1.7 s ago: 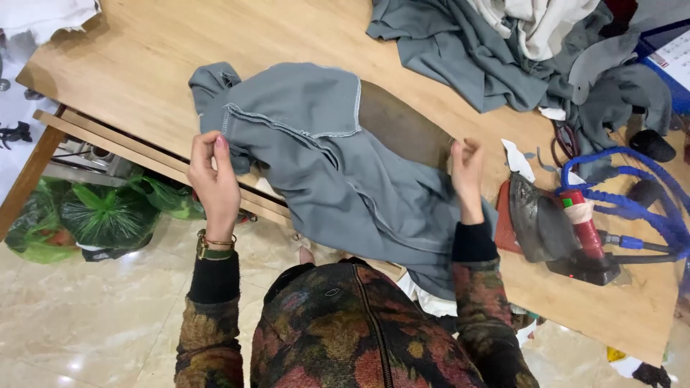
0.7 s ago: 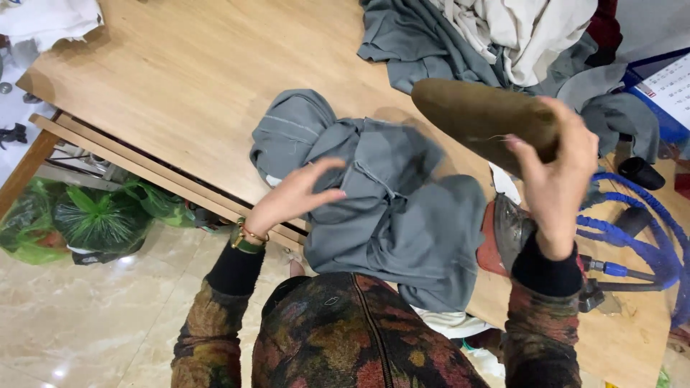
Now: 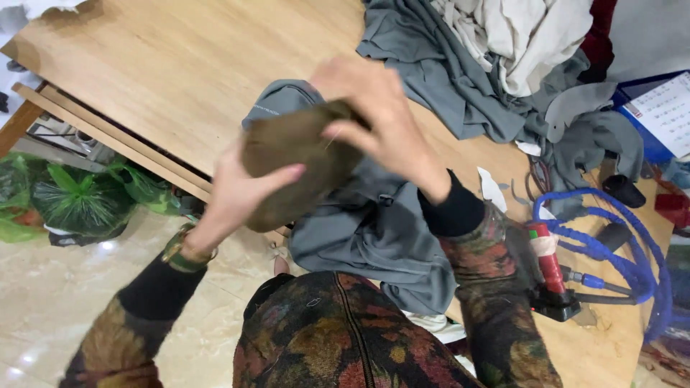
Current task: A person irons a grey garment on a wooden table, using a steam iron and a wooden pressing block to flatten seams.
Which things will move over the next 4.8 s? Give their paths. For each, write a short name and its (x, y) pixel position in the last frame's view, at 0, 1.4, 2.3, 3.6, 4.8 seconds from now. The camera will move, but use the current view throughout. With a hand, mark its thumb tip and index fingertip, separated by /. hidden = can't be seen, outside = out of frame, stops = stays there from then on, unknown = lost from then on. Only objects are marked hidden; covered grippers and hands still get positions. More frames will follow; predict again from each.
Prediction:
grey garment with white seams: (367, 221) (345, 224) (265, 127) (348, 160) (354, 150)
brown pressing block: (302, 160) (257, 95) hidden hidden hidden
left hand: (303, 171)/(286, 129) (216, 150)/(235, 132) (299, 197)/(306, 192) (269, 177)/(260, 176) (353, 201)/(328, 165)
right hand: (326, 131)/(319, 84) (294, 133)/(334, 115) (409, 150)/(371, 123) (441, 168)/(446, 152) (392, 194)/(399, 171)

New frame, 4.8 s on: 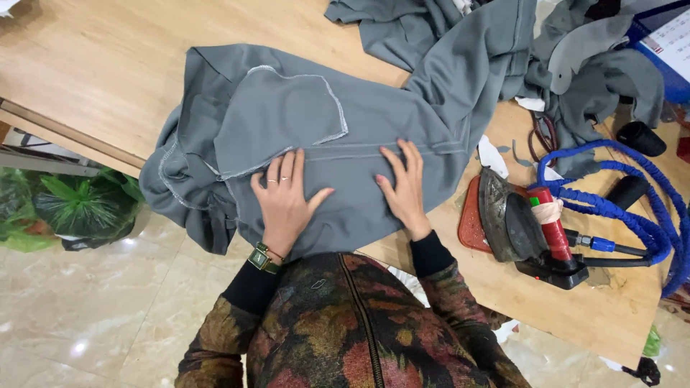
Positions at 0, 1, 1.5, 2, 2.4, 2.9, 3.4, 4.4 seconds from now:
steam iron with red handle and blue hose: (528, 224) (535, 218) (440, 177) (366, 169) (404, 162) (356, 164) (372, 167) (430, 167)
left hand: (332, 187)/(300, 152) (357, 193)/(338, 156) (358, 192)/(338, 156) (294, 181)/(279, 150) (281, 180)/(275, 150) (269, 183)/(264, 147) (265, 182)/(261, 147) (270, 177)/(260, 147)
right hand: (377, 175)/(382, 148) (546, 193)/(559, 180) (420, 171)/(429, 145) (345, 169)/(359, 149) (390, 158)/(408, 145) (332, 179)/(351, 156) (345, 174)/(366, 153) (414, 154)/(434, 145)

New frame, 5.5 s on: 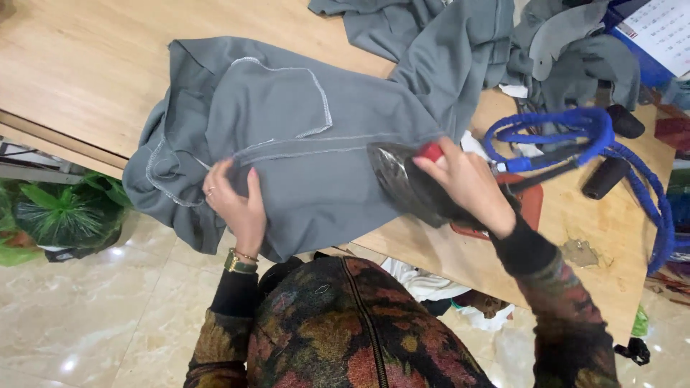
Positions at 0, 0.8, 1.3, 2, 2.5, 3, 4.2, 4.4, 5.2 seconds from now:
grey garment with white seams: (302, 135) (295, 142) (293, 142) (293, 142) (293, 142) (293, 142) (293, 142) (293, 142) (319, 142)
steam iron with red handle and blue hose: (429, 183) (448, 212) (487, 207) (365, 165) (371, 162) (379, 160) (518, 215) stops
left hand: (253, 172)/(231, 161) (339, 194)/(329, 172) (397, 276)/(408, 248) (280, 192)/(262, 162) (280, 194)/(261, 162) (277, 193)/(261, 161) (277, 191)/(265, 162) (312, 198)/(307, 177) (245, 191)/(241, 183)
right hand: (416, 163)/(437, 157) (447, 194)/(459, 184) (486, 182)/(499, 178) (339, 161)/(358, 145) (357, 174)/(375, 152) (367, 166)/(383, 152) (520, 188)/(523, 194) (512, 176)/(529, 164) (480, 114)/(498, 90)

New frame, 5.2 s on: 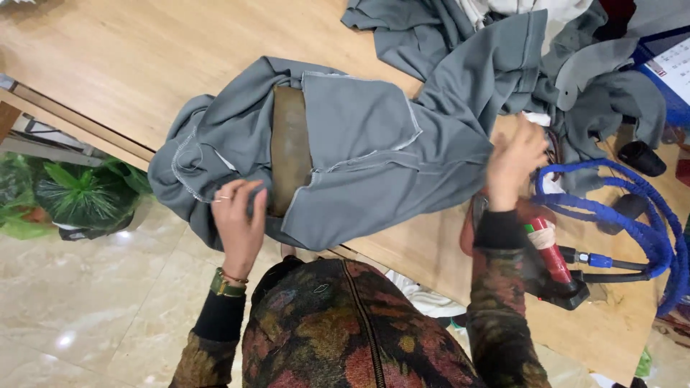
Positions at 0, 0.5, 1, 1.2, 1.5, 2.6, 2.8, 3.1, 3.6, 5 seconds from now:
grey garment with white seams: (340, 151) (345, 149) (316, 120) stops
steam iron with red handle and blue hose: (534, 259) (534, 259) (534, 259) (534, 259) (523, 245) (358, 163) (348, 161) (326, 157) (340, 165) (409, 181)
left hand: (263, 192)/(260, 184) (320, 146)/(325, 126) (338, 180)/(332, 157) (335, 182)/(316, 154) (330, 178)/(299, 146) (298, 165)/(291, 147) (269, 160)/(263, 145) (223, 161)/(190, 149) (212, 167)/(177, 158) (330, 182)/(315, 155)
right hand: (500, 137)/(521, 116) (333, 249)/(333, 225) (384, 209)/(384, 192) (495, 194)/(511, 175) (522, 224)/(526, 213) (344, 161)/(357, 139) (333, 164)/(350, 137) (308, 153)/(327, 130) (322, 155)/(344, 130) (392, 164)/(407, 149)

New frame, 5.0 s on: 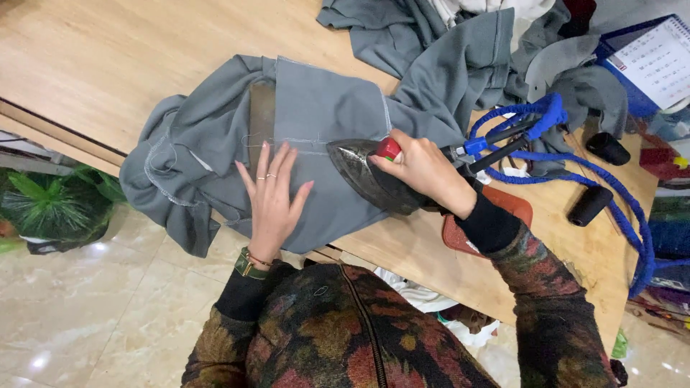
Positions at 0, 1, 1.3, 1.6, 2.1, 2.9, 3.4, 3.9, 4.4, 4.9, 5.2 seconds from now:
grey garment with white seams: (313, 142) (313, 142) (313, 142) (322, 152) (323, 161) (312, 148) stops
steam iron with red handle and blue hose: (390, 175) (500, 235) (504, 239) (504, 239) (504, 239) (499, 238) (397, 207) (288, 166) (333, 192) (300, 171) (325, 187)
left hand: (313, 179)/(296, 153) (314, 180)/(299, 150) (298, 179)/(271, 159) (306, 201)/(295, 202) (307, 177)/(297, 143) (283, 170)/(271, 133) (243, 157)/(234, 138) (209, 158)/(199, 143) stops
right hand: (374, 160)/(388, 144) (495, 209)/(508, 212) (464, 186)/(488, 168) (372, 201)/(370, 194) (386, 188)/(392, 160) (499, 220)/(508, 203) (394, 191)/(403, 167) (265, 151)/(288, 127) (323, 184)/(348, 166) (277, 156)/(298, 139) (306, 183)/(325, 167)

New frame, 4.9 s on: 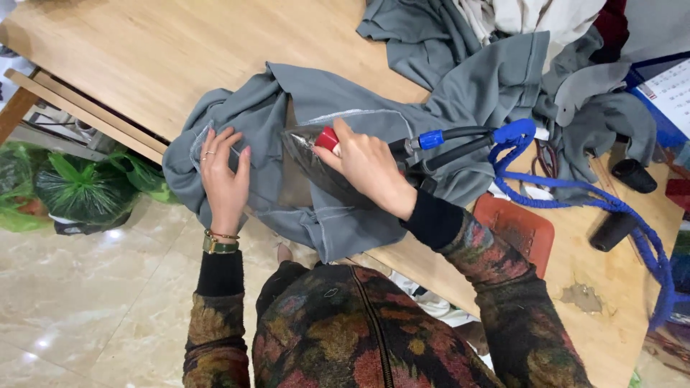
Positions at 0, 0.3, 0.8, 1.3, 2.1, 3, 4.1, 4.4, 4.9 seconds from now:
grey garment with white seams: (345, 145) (345, 145) (345, 145) (345, 145) (340, 150) (344, 161) (340, 155) (333, 169) (346, 156)
brown pressing block: (294, 172) (294, 172) hidden hidden hidden hidden hidden hidden (282, 207)
steam iron with red handle and blue hose: (343, 165) (365, 183) (453, 235) (530, 257) (536, 267) stops
left hand: (248, 149)/(241, 135) (251, 149)/(243, 136) (312, 154)/(293, 127) (311, 126)/(300, 121) (258, 128)/(255, 112) (294, 191)/(284, 167) (264, 204)/(278, 196) (259, 216)/(272, 220) (283, 174)/(296, 175)
right hand: (316, 152)/(337, 137) (341, 180)/(359, 166) (425, 230)/(440, 213) (529, 234)/(532, 236) (372, 168)/(380, 141) (411, 147)/(409, 137) (494, 234)/(469, 218) (430, 122)/(434, 131) (459, 159)/(468, 142)

